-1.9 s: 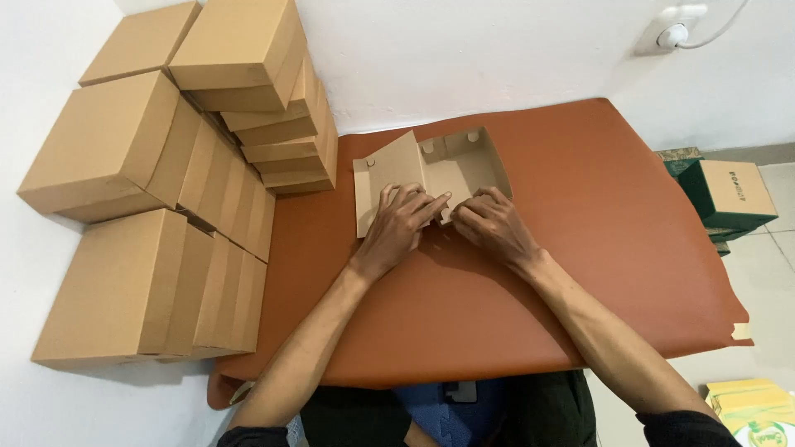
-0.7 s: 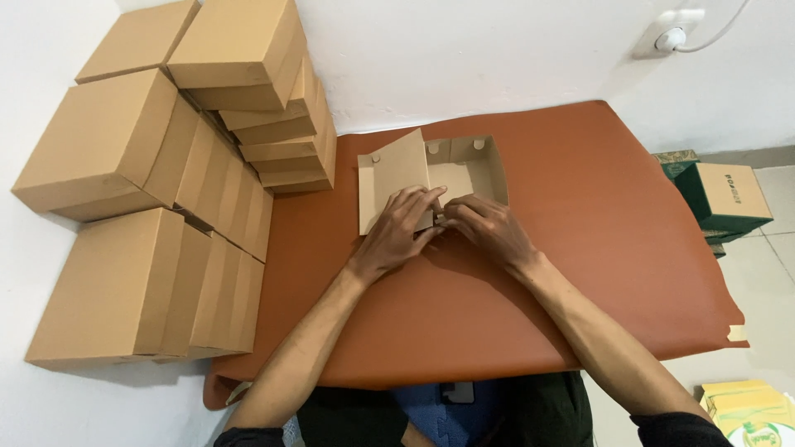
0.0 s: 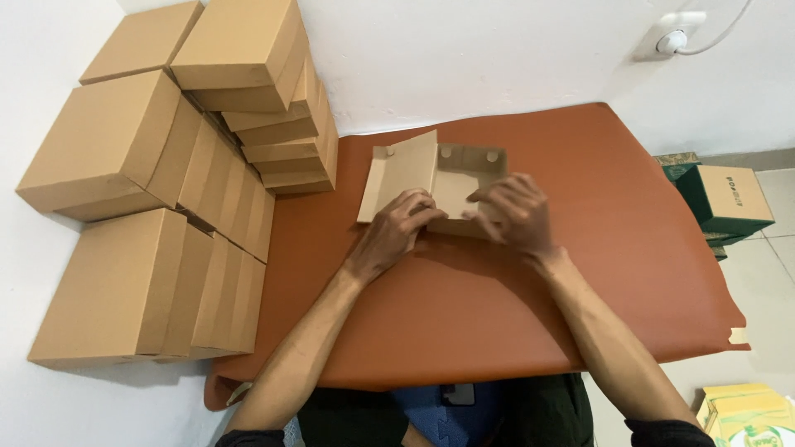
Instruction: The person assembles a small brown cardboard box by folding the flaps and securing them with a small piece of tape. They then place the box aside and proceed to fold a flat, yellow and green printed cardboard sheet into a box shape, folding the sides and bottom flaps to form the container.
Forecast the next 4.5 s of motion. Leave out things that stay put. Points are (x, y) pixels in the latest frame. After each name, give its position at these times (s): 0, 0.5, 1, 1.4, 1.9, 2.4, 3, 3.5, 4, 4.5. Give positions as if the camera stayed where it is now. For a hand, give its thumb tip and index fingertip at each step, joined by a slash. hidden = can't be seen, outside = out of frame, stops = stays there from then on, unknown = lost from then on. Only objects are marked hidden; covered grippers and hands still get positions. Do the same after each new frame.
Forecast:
small brown cardboard box: (440, 184) (450, 212) (449, 192) (452, 196) (442, 213) (431, 233) (429, 158) (411, 165) (408, 172) (407, 177)
left hand: (424, 217)/(442, 215) (389, 200)/(406, 199) (388, 185)/(375, 157) (397, 188)/(395, 171) (383, 187)/(386, 164) (390, 189)/(388, 156) (437, 213)/(437, 187) (435, 207)/(437, 204) (451, 220)/(453, 221) (455, 223)/(455, 228)
right hand: (466, 207)/(473, 199) (523, 168)/(510, 154) (504, 175)/(534, 137) (502, 176)/(507, 146) (522, 190)/(524, 154) (517, 194)/(508, 181) (493, 188)/(484, 190) (463, 208)/(459, 208) (456, 207)/(462, 207) (463, 208)/(462, 207)

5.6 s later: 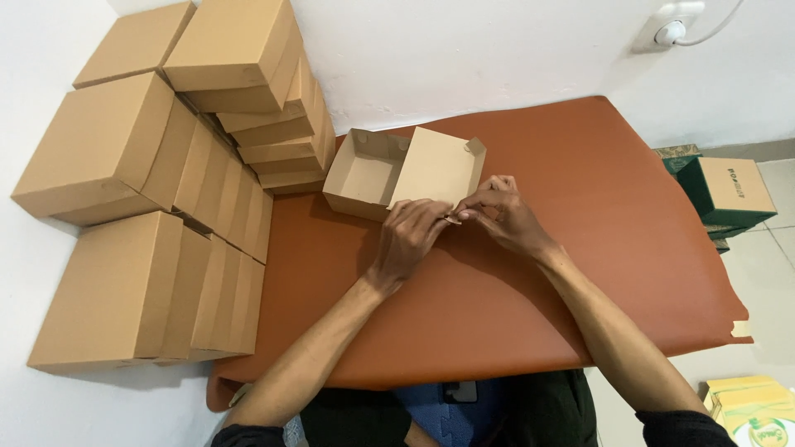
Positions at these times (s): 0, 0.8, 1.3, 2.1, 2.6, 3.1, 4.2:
small brown cardboard box: (406, 171) (415, 173) (415, 180) (431, 153) (451, 163) (454, 162) (466, 163)
left hand: (451, 215)/(451, 212) (444, 227)/(447, 225) (431, 229)/(428, 218) (406, 201)/(418, 201) (435, 212)/(441, 205) (436, 212)/(444, 209) (441, 229)/(446, 212)
right hand: (461, 215)/(461, 211) (534, 164)/(512, 145) (474, 189)/(465, 199) (473, 201)/(463, 195) (450, 213)/(456, 219) (450, 216)/(454, 227) (448, 219)/(452, 226)

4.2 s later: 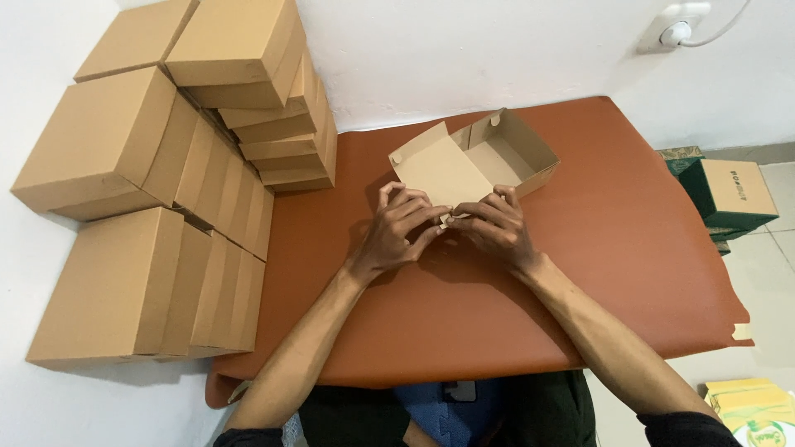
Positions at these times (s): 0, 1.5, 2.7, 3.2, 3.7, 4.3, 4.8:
small brown cardboard box: (470, 161) (470, 163) (463, 159) (415, 173) (432, 182) (439, 205) (456, 217)
left hand: (443, 227)/(448, 210) (444, 234)/(446, 214) (429, 209)/(425, 193) (383, 175)/(326, 146) (403, 211)/(392, 173) (405, 223)/(385, 171) (428, 215)/(441, 182)
right hand: (451, 218)/(454, 224) (448, 223)/(454, 226) (459, 212)/(468, 188) (482, 186)/(474, 185) (486, 181)/(478, 153) (483, 192)/(492, 161) (489, 190)/(488, 144)

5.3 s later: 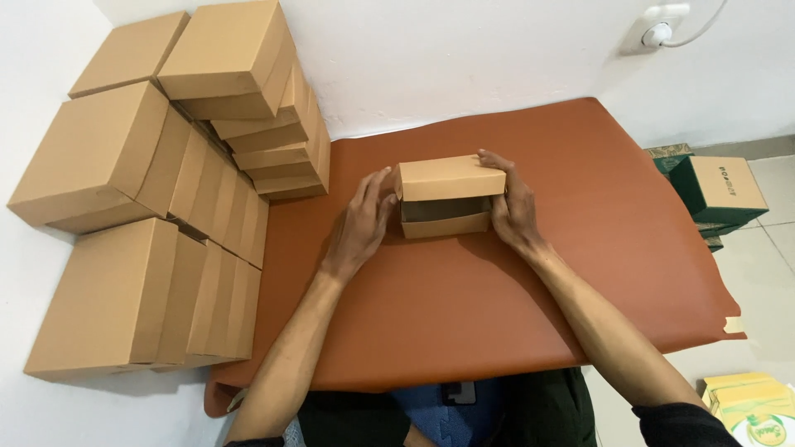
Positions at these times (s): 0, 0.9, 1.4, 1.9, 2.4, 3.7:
small brown cardboard box: (450, 195) (442, 191) (436, 190) (380, 167) (359, 220) (298, 223)
left hand: (391, 198)/(390, 166) (411, 211)/(408, 177) (422, 239)/(398, 179) (401, 210)/(357, 180) (380, 273)/(342, 209) (384, 287)/(368, 244)
right hand: (499, 176)/(481, 160) (474, 204)/(460, 172) (474, 198)/(461, 170) (473, 194)/(467, 173) (469, 193)/(467, 175) (447, 208)/(448, 180)

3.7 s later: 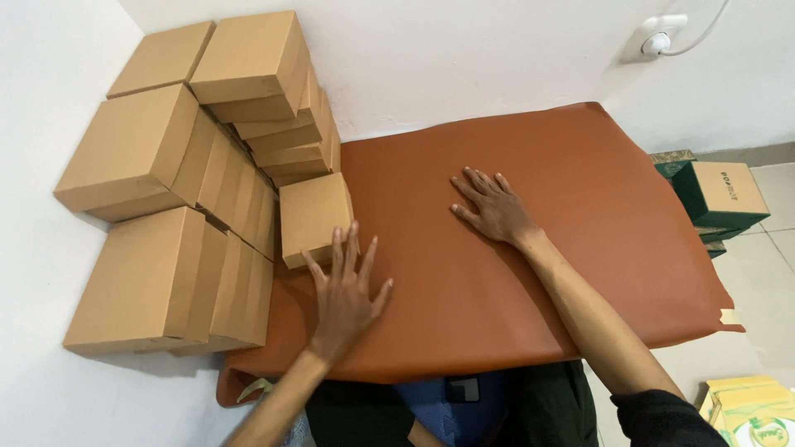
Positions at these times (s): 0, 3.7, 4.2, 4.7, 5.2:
stack of flat yellow and green printed sheets: (750, 416) hidden hidden (675, 238) (639, 260)
left hand: (391, 279)/(376, 238) (408, 320)/(394, 285) stops

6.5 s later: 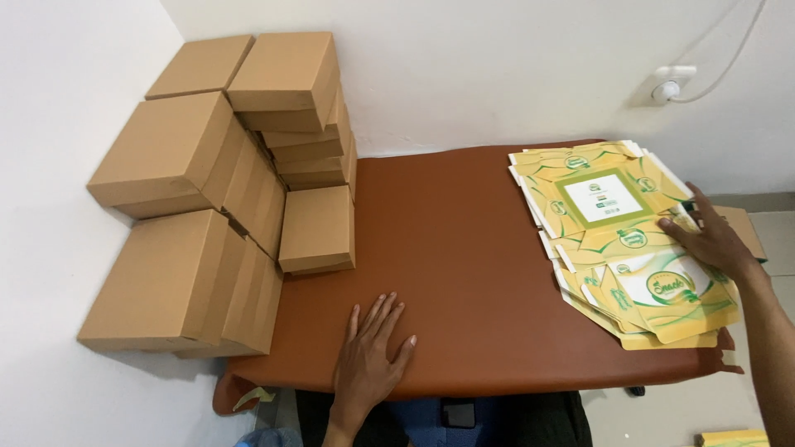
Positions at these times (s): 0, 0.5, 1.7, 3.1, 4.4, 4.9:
single yellow and green printed sheet with white back: hidden hidden (630, 234) (695, 137) (460, 233) (458, 235)
left hand: (413, 338)/(401, 302) (414, 338)/(401, 301) (422, 312)/(412, 280) (439, 233)/(434, 220) (397, 215)/(394, 189) (413, 213)/(393, 185)
right hand: (658, 220)/(688, 188) (652, 215)/(680, 241) (561, 269)/(587, 239) outside (492, 196)/(493, 187) (497, 205)/(498, 192)

